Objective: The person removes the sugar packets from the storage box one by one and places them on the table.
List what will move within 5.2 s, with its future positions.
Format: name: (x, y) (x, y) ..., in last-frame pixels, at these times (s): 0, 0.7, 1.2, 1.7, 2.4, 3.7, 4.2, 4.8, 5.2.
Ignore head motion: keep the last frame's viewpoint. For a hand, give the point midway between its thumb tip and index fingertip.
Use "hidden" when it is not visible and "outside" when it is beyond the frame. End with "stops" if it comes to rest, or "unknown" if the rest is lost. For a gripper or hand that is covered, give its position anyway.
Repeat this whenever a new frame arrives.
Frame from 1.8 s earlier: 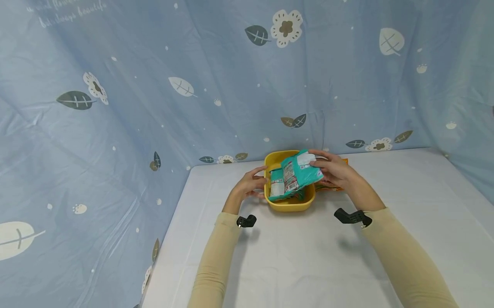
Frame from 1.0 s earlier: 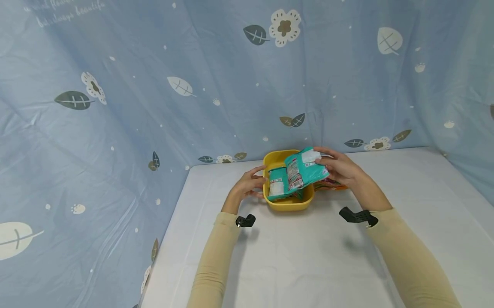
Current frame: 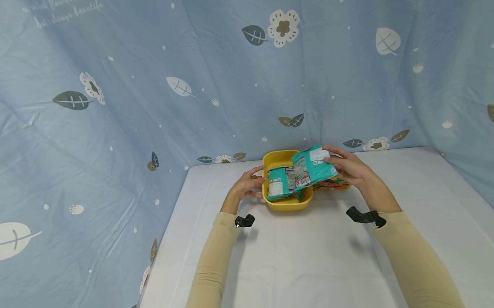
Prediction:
teal candy packet: (314, 166) (321, 165) (327, 165) (331, 164) (338, 162) (348, 162) (353, 163) (358, 164) (363, 165)
right hand: (324, 153) (332, 152) (339, 151) (345, 151) (352, 150) (363, 149) (369, 150) (376, 152) (380, 152)

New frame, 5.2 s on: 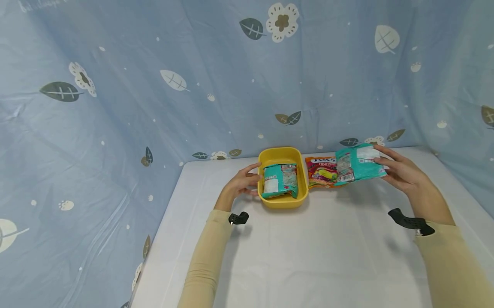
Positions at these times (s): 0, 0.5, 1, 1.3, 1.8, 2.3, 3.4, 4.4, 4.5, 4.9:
teal candy packet: (359, 163) (364, 165) (367, 166) (368, 166) (368, 166) (366, 168) (362, 172) stops
right hand: (377, 151) (383, 154) (387, 156) (389, 156) (386, 157) (381, 159) (378, 164) (377, 170) stops

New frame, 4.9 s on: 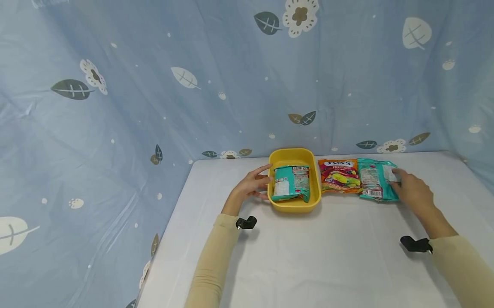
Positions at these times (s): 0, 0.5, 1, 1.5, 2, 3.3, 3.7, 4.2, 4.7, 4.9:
right hand: (397, 179) (400, 180) (403, 184) (403, 184) (394, 178) (362, 167) (351, 167) (340, 168) (328, 169) (325, 169)

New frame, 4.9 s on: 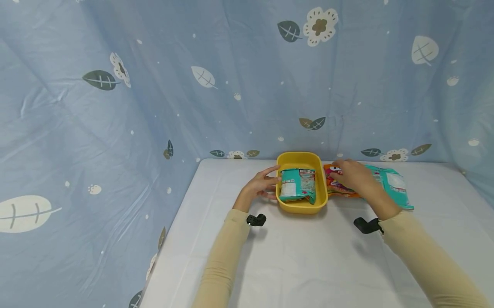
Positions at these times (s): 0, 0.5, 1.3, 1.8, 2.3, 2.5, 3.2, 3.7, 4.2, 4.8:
right hand: (332, 172) (325, 172) (312, 172) (306, 174) (300, 176) stops

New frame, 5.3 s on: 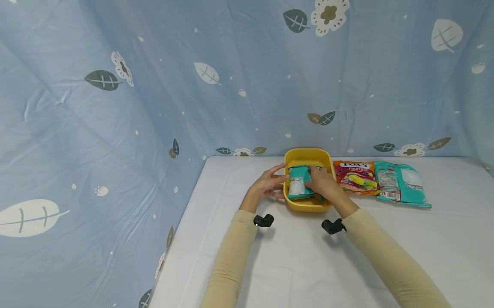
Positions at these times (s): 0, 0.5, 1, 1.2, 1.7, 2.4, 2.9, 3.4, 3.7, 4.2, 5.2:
right hand: (307, 177) (307, 176) (306, 176) (306, 176) (305, 175) (306, 174) (308, 172) (308, 171) (308, 172) (308, 172) (309, 167)

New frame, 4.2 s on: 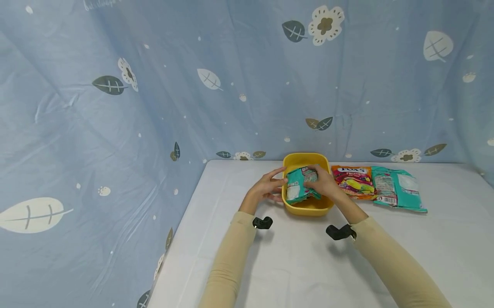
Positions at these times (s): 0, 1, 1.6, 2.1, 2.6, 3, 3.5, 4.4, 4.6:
teal candy packet: (304, 184) (304, 183) (304, 182) (304, 181) (305, 180) (307, 180) (309, 180) (315, 178) (317, 178)
right hand: (306, 175) (307, 171) (308, 170) (308, 167) (311, 165) (312, 164) (315, 164) (324, 162) (326, 162)

